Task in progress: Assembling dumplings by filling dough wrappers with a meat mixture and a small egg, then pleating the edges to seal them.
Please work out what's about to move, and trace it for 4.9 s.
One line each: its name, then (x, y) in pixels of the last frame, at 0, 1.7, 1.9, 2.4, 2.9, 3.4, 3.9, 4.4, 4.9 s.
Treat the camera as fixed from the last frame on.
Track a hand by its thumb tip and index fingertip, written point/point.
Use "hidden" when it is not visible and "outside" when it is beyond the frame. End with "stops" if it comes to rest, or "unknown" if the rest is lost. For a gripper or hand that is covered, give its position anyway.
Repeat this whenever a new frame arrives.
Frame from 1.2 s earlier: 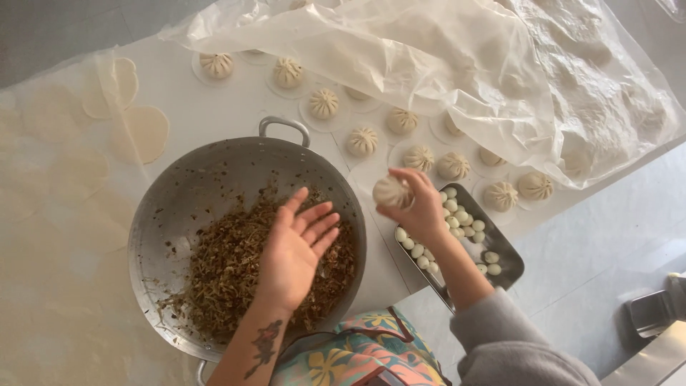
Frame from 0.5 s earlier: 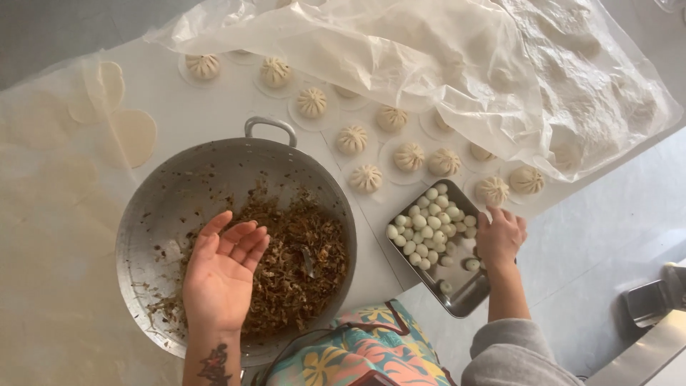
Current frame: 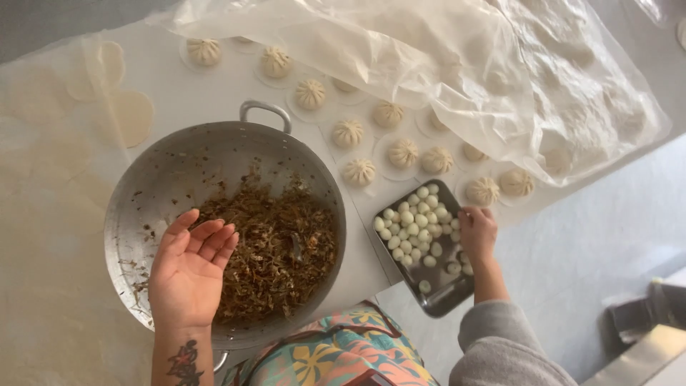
metal tray of quail eggs: (429, 247) hidden hidden (230, 308) stops
round dough wrapper: (125, 118) (34, 113) outside outside (67, 320) (57, 351) (68, 341) (81, 288) (140, 249)
metal spoon: (297, 247) hidden hidden hidden hidden hidden (291, 197) (281, 204) (221, 192)
left hand: (186, 236)/(194, 215) (33, 308)/(45, 296) outside outside (15, 300)/(32, 263) (6, 357)/(34, 300) (14, 352)/(48, 302) (32, 286)/(64, 246) (85, 239)/(108, 202)
right hand: (461, 213)/(462, 209) (27, 102)/(42, 85) outside outside (293, 232)/(282, 225) (260, 202)/(266, 208) (276, 186)/(275, 193) (274, 187)/(273, 193) (197, 180)/(193, 189)

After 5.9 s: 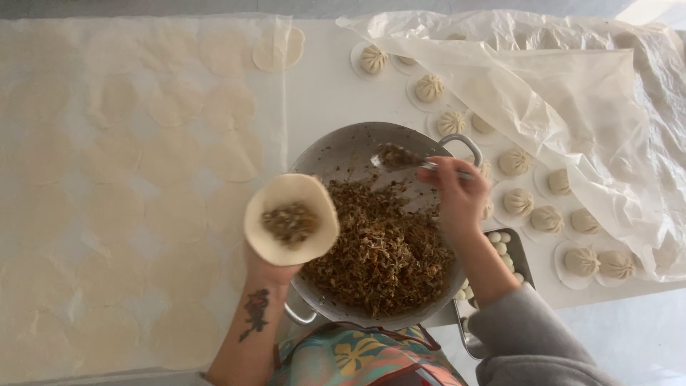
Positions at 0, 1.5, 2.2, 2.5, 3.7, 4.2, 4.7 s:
round dough wrapper: (290, 220) (351, 212) (357, 224) (358, 220) (364, 249) (386, 256) (385, 249)
metal spoon: (418, 162) (380, 200) (393, 216) (410, 210) (466, 227) stops
left hand: (260, 200)/(278, 173) (324, 185)/(345, 173) (351, 190)/(372, 186) (356, 192)/(375, 186) (365, 218)/(386, 204) (378, 220)/(405, 210) (375, 212)/(408, 206)
right hand: (443, 165)/(431, 171) (407, 227)/(399, 227) (443, 247)/(435, 249) (470, 222)/(455, 228) (472, 262)/(476, 260) (488, 251)/(493, 250) (469, 249)/(475, 239)

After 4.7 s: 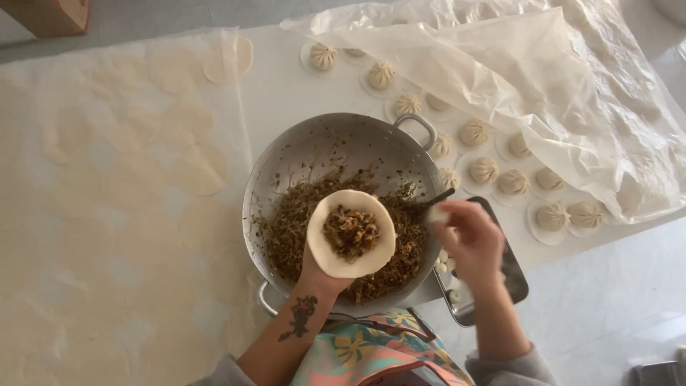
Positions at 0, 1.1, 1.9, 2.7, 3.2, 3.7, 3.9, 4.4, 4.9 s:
round dough wrapper: (350, 234) (357, 249) (359, 255) (358, 256) (359, 267) (344, 248) (343, 252) (345, 252) (335, 236)
peeled quail egg: (435, 216) (357, 254) (359, 259) (356, 255) (356, 263) (343, 244) (343, 246) (344, 243) hidden
left hand: (336, 200)/(365, 188) (318, 226)/(349, 220) (343, 236)/(358, 227) (340, 237)/(352, 222) (351, 241)/(367, 233) (345, 245)/(338, 216) (346, 245)/(344, 223) (350, 244)/(350, 219) (335, 227)/(337, 209)
right hand: (435, 221)/(438, 210) (376, 224)/(379, 220) (373, 233)/(375, 226) (372, 234)/(375, 227) (363, 244)/(369, 237) (366, 237)/(372, 235) (363, 240)/(367, 237) (365, 235)/(368, 230) (350, 229)/(356, 226)

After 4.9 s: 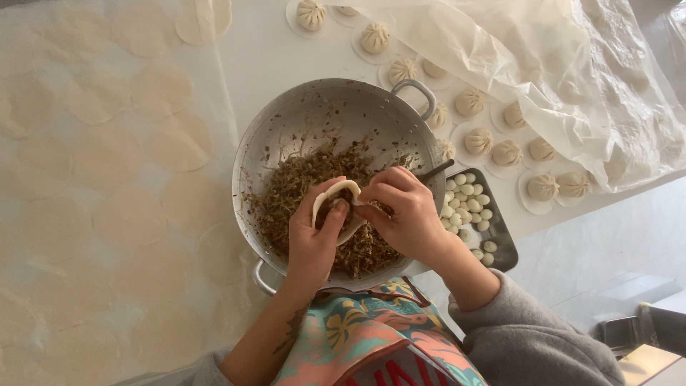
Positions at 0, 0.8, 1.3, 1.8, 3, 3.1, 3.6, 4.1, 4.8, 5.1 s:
round dough wrapper: (339, 211) (338, 201) (347, 203) (350, 207) (347, 206) (348, 206) (351, 187) (353, 203) (346, 196) (348, 207)
left hand: (338, 202)/(339, 182) (335, 195)/(334, 173) (346, 200)/(341, 172) (344, 202)/(354, 177) (345, 201)/(356, 182) (347, 201)/(358, 182) (339, 180)/(346, 158) (346, 197)/(359, 175) (333, 185)/(341, 165) (326, 180)/(349, 173)
right hand: (355, 203)/(361, 200) (353, 198)/(359, 194) (364, 196)/(363, 183) (357, 203)/(360, 203) (353, 205)/(355, 206) (353, 202)/(357, 201) (353, 190)/(358, 184) (351, 201)/(353, 197) (351, 200)/(351, 195) (346, 213)/(351, 213)

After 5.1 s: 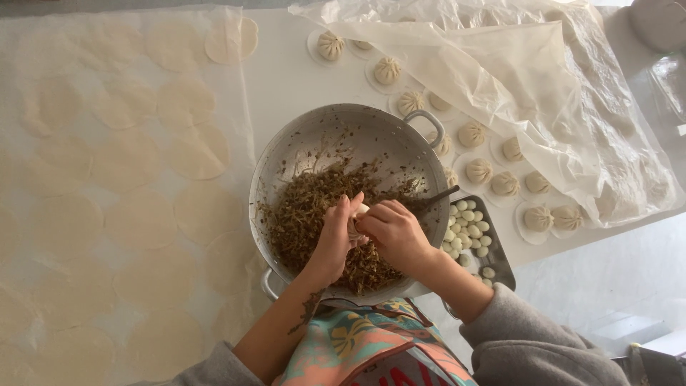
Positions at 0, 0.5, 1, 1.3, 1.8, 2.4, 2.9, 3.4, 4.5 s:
round dough wrapper: (359, 222) (352, 225) (352, 235) (354, 234) (353, 248) (347, 252) (351, 246) (353, 238) (352, 216)
left hand: (344, 194)/(362, 191) (325, 203)/(353, 195) (327, 202)/(364, 212) (330, 201)/(372, 205) (337, 203)/(377, 218) (341, 202)/(380, 232) (343, 198)/(378, 220) (354, 198)/(376, 210) (329, 193)/(358, 187)
right hand: (356, 228)/(361, 229) (358, 223)/(363, 215) (357, 238)/(361, 230) (360, 241)/(366, 233) (359, 255)/(360, 249) (352, 260)/(353, 247) (354, 254)/(356, 237) (354, 243)/(353, 234) (356, 222)/(358, 220)

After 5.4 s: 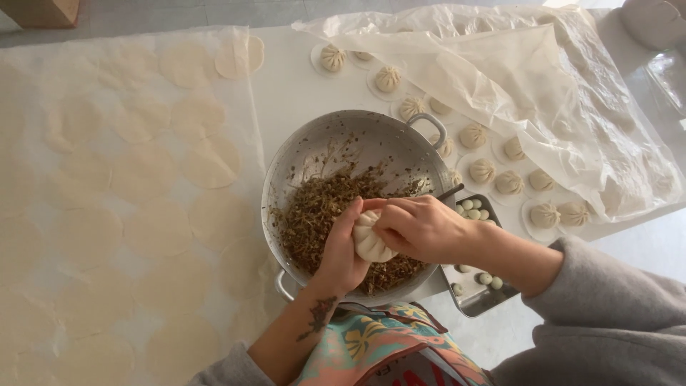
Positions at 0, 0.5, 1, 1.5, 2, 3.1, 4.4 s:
round dough wrapper: (374, 236) (373, 244) (372, 251) (392, 273) (453, 279) (451, 272) (414, 285)
left hand: (358, 200)/(386, 205) (360, 205)/(389, 217) (362, 207)/(395, 223) (386, 235)/(415, 250) (441, 247)/(458, 263) (443, 245)/(456, 253) (403, 264)/(413, 259)
right hand: (376, 230)/(383, 231) (372, 249)/(383, 241) (374, 255)/(382, 253) (394, 280)/(407, 280) (466, 281)/(476, 285) (544, 248)/(540, 245) (503, 303)/(489, 287)

